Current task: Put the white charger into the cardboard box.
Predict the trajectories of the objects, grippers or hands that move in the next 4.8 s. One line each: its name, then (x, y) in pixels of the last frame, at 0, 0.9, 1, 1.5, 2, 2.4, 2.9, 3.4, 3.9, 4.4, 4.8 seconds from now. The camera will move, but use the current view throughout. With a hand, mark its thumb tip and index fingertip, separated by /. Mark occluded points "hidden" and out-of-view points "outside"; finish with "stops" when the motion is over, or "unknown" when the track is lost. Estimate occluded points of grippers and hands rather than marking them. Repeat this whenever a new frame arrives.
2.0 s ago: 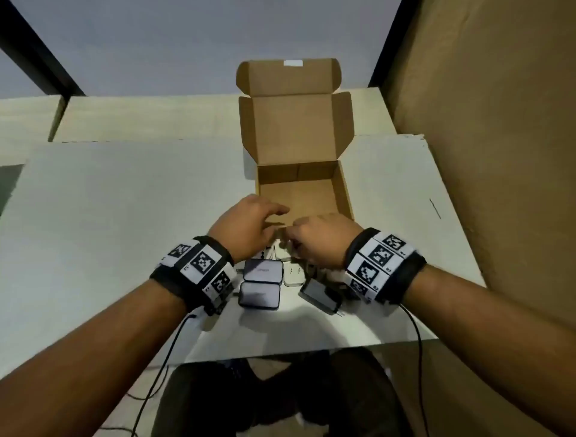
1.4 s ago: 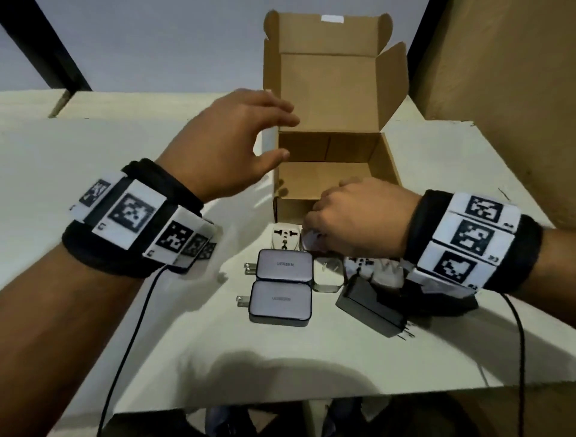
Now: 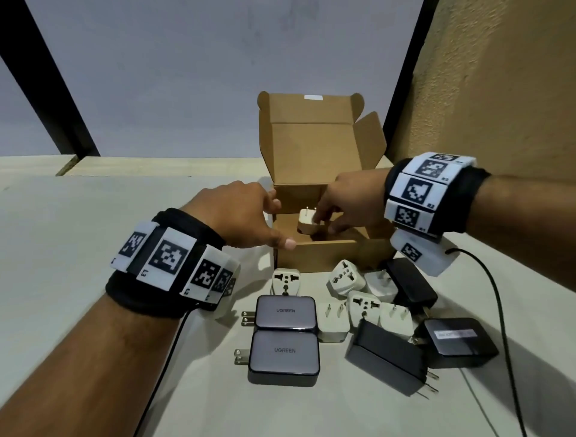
white plug adapter: (308, 221) (288, 216) stops
white plug adapter: (346, 278) (346, 278) (346, 278) (341, 284) (336, 223) (312, 231) (321, 228) (330, 226) (325, 227) (309, 216) (309, 215)
right hand: (325, 227)/(309, 218) (339, 226)/(325, 237) (352, 256)/(334, 265) (341, 288)/(323, 279) (319, 213)/(335, 209) (326, 192)/(328, 195) (313, 233)/(299, 223) (337, 234)/(331, 218) (345, 231)/(326, 222) (336, 218)/(319, 206) (340, 219)/(310, 211)

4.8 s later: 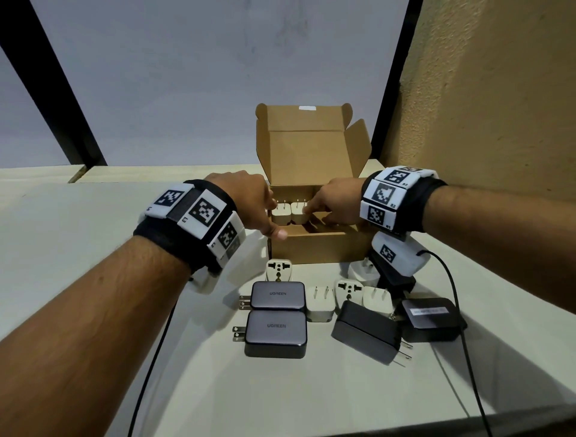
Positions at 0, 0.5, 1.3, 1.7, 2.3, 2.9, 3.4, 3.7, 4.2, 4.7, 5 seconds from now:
white plug adapter: (363, 272) (360, 271) (337, 203) (336, 223) (328, 217) (317, 212) stops
white plug adapter: (279, 270) (279, 270) (279, 270) (279, 270) (279, 270) (279, 270) (279, 270) (280, 270) (308, 270) (338, 201) (334, 219)
left hand: (291, 233)/(273, 205) (289, 235)/(270, 206) (288, 234)/(271, 203) (289, 237)/(269, 207) (291, 237)/(269, 208) (290, 233)/(272, 204) (292, 230)/(273, 203) (283, 233)/(272, 206) (278, 233)/(272, 203) (280, 236)/(271, 204) (279, 238)/(272, 202)
right hand: (327, 215)/(301, 209) (361, 254)/(353, 247) (343, 178)/(332, 185) (336, 208)/(331, 211) (347, 212)/(327, 213) (333, 213)/(314, 211) (318, 246)/(309, 234) (285, 270)/(254, 257) (307, 283)/(293, 256) (338, 205)/(337, 192) (340, 218)/(347, 217)

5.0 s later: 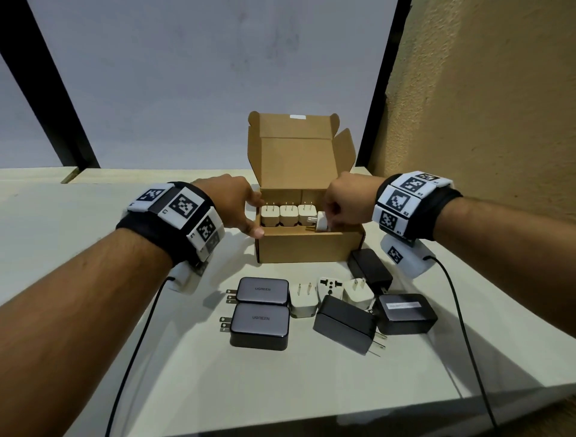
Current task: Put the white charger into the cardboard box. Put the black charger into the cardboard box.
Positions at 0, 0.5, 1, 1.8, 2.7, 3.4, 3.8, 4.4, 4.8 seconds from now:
black charger: hidden hidden hidden hidden (371, 268) (368, 208) (312, 212) (290, 219) (281, 219)
right hand: (326, 220)/(332, 220) (321, 228)/(310, 212) (320, 221)/(331, 212) (323, 218)/(332, 216) (352, 267)/(378, 265) (366, 196)/(342, 193) (294, 202)/(306, 205) (283, 206)/(295, 213) (278, 220)/(282, 214)

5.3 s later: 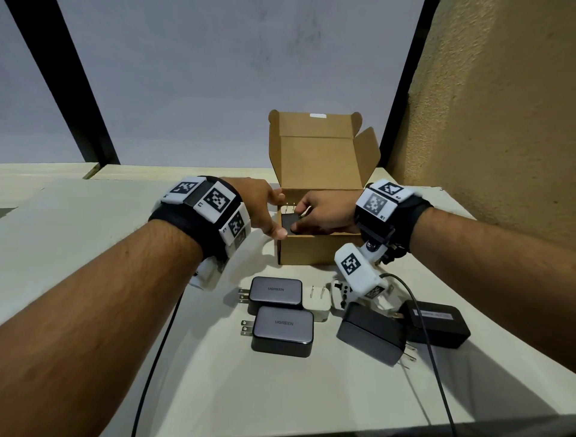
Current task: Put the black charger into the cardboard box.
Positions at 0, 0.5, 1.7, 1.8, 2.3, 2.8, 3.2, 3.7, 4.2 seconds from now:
black charger with label: (436, 323) (436, 323) (413, 239) (380, 203) (325, 220) (319, 227) (308, 226) stops
right hand: (287, 228)/(296, 225) (296, 227)/(296, 217) (400, 235)/(386, 219) (371, 193)/(365, 185) (314, 213)/(319, 210) (316, 221)/(331, 226) (308, 224)/(310, 222) (344, 228)/(337, 220) (375, 371)/(352, 300)

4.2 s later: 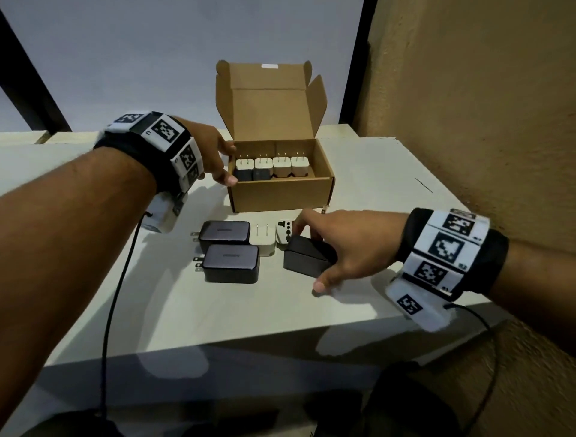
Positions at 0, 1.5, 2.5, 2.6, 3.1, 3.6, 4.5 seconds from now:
black charger: (309, 257) (286, 173) (278, 174) stops
large grey UGREEN charger: (231, 262) (231, 262) (231, 262) (231, 262) (228, 266) (229, 260) (298, 136)
left hand: (243, 181)/(235, 148) (239, 179)/(233, 147) (240, 181)/(234, 150) (239, 178)/(235, 148) (238, 184)/(226, 163) (240, 178)/(233, 148) (239, 184)/(233, 153)
right hand: (311, 287)/(295, 234) (271, 163)/(282, 161) (278, 165)/(280, 161) (256, 164)/(254, 161) (217, 275)/(204, 239) (225, 269)/(198, 228) (289, 129)/(292, 113)

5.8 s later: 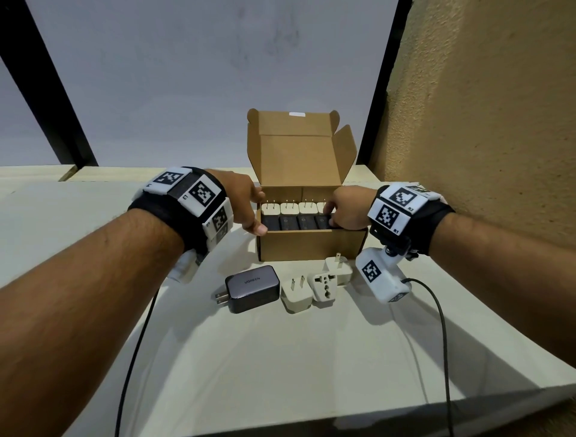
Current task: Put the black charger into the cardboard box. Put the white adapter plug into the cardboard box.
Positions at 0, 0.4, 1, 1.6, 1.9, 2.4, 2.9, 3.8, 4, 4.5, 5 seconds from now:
small grey UGREEN charger: (253, 288) (253, 288) (249, 288) (275, 260) (307, 228) (339, 186) (347, 195) (338, 225) (337, 223) stops
right hand: (332, 216)/(329, 216) (327, 221)/(324, 216) (250, 302)/(236, 264) (276, 285)/(255, 243) (302, 261)/(290, 200) (322, 206)/(327, 173) (336, 197)/(341, 170) (330, 216)/(334, 205) (340, 213)/(327, 209) (336, 243)/(313, 249) (346, 293)/(327, 266)

